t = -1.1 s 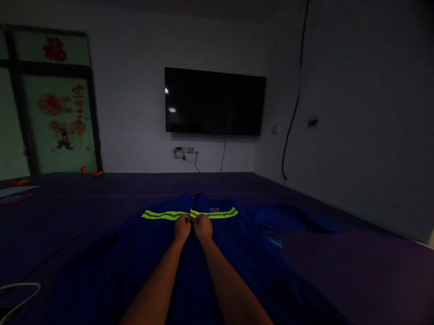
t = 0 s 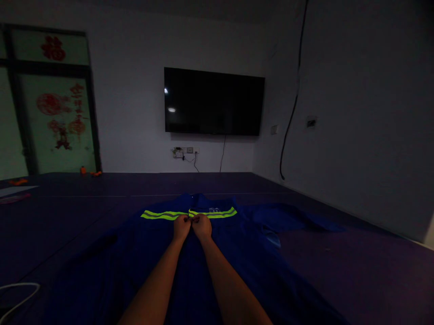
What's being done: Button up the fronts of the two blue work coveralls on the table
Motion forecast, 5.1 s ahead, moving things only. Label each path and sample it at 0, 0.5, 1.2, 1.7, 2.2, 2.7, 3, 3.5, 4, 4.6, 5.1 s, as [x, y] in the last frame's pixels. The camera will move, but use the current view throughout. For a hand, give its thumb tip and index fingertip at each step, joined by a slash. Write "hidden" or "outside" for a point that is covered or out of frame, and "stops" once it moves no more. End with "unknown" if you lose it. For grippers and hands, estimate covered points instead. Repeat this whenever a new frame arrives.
right hand: [193, 222]/[192, 220] [195, 221]/[193, 219] [194, 221]/[196, 215] stops

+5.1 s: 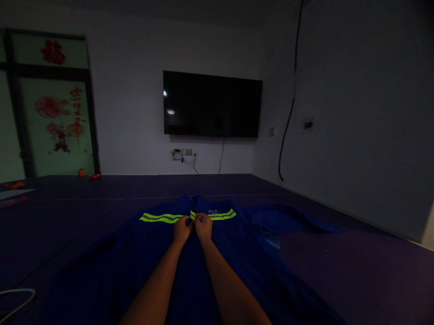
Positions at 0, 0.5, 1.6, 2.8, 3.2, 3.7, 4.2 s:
left hand: [192, 222]/[192, 220] [193, 223]/[195, 219] [190, 224]/[194, 222] [189, 228]/[191, 227] stops
right hand: [197, 218]/[195, 216] [197, 218]/[195, 216] [194, 224]/[188, 211] [198, 226]/[194, 225] stops

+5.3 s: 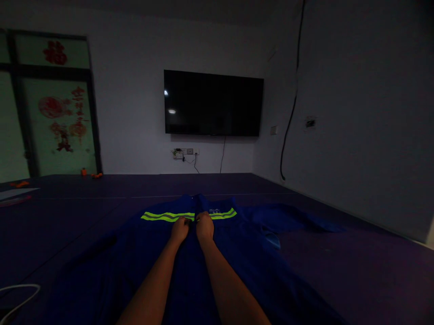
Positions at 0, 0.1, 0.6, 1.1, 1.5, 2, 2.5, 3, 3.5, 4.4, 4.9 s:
blue work coverall with reflective stripes: [191, 264] [192, 263] [191, 278] [189, 282] [190, 279] [189, 285] [189, 283] [189, 288] stops
left hand: [188, 223]/[192, 222] [187, 222]/[191, 220] [183, 242]/[186, 239] [184, 250]/[188, 250] [186, 249]/[189, 250] [185, 248]/[189, 248] [184, 250]/[187, 251] [183, 247]/[187, 248] [184, 248]/[190, 243] [186, 253]/[192, 245] [186, 253]/[193, 245]
right hand: [202, 223]/[196, 220] [203, 222]/[197, 218] [198, 247]/[191, 240] [195, 253]/[188, 250] [196, 251]/[190, 252] [191, 250]/[192, 251] stops

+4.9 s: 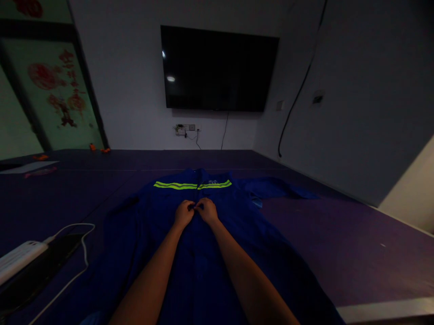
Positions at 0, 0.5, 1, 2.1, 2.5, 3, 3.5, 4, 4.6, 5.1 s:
left hand: [191, 210]/[196, 205] [190, 210]/[196, 205] [189, 210]/[195, 205] [194, 207]/[195, 205] [200, 212]/[193, 224] [197, 229]/[192, 237] [196, 228]/[191, 238] stops
right hand: [196, 208]/[195, 207] [197, 208]/[196, 207] [197, 208]/[196, 201] [200, 205]/[197, 205] [204, 210]/[201, 205] [203, 233]/[201, 231] [199, 237]/[198, 233] [197, 239]/[197, 236] [199, 236]/[197, 236] [201, 235]/[196, 237]

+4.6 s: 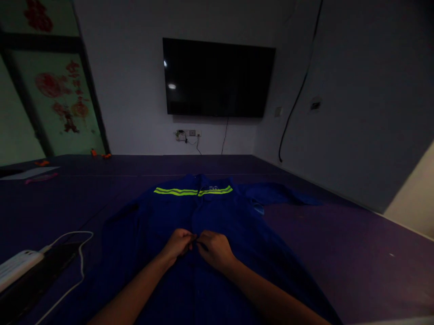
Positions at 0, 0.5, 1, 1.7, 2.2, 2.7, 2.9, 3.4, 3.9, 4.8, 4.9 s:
left hand: [199, 231]/[192, 246] [197, 234]/[192, 244] [200, 234]/[196, 243] [201, 234]/[196, 246] [200, 237]/[196, 246] [201, 236]/[198, 243] [202, 236]/[194, 243] [204, 292]/[193, 291] [205, 286]/[193, 289] [208, 280]/[195, 288] [208, 277]/[196, 285]
right hand: [199, 245]/[197, 245] [201, 243]/[196, 246] [200, 243]/[197, 238] [200, 243]/[193, 235] [200, 240]/[194, 239] [200, 240]/[200, 236] [204, 234]/[202, 234] [198, 302]/[203, 294] [202, 303]/[204, 300] [202, 293]/[202, 298] [201, 292]/[204, 294]

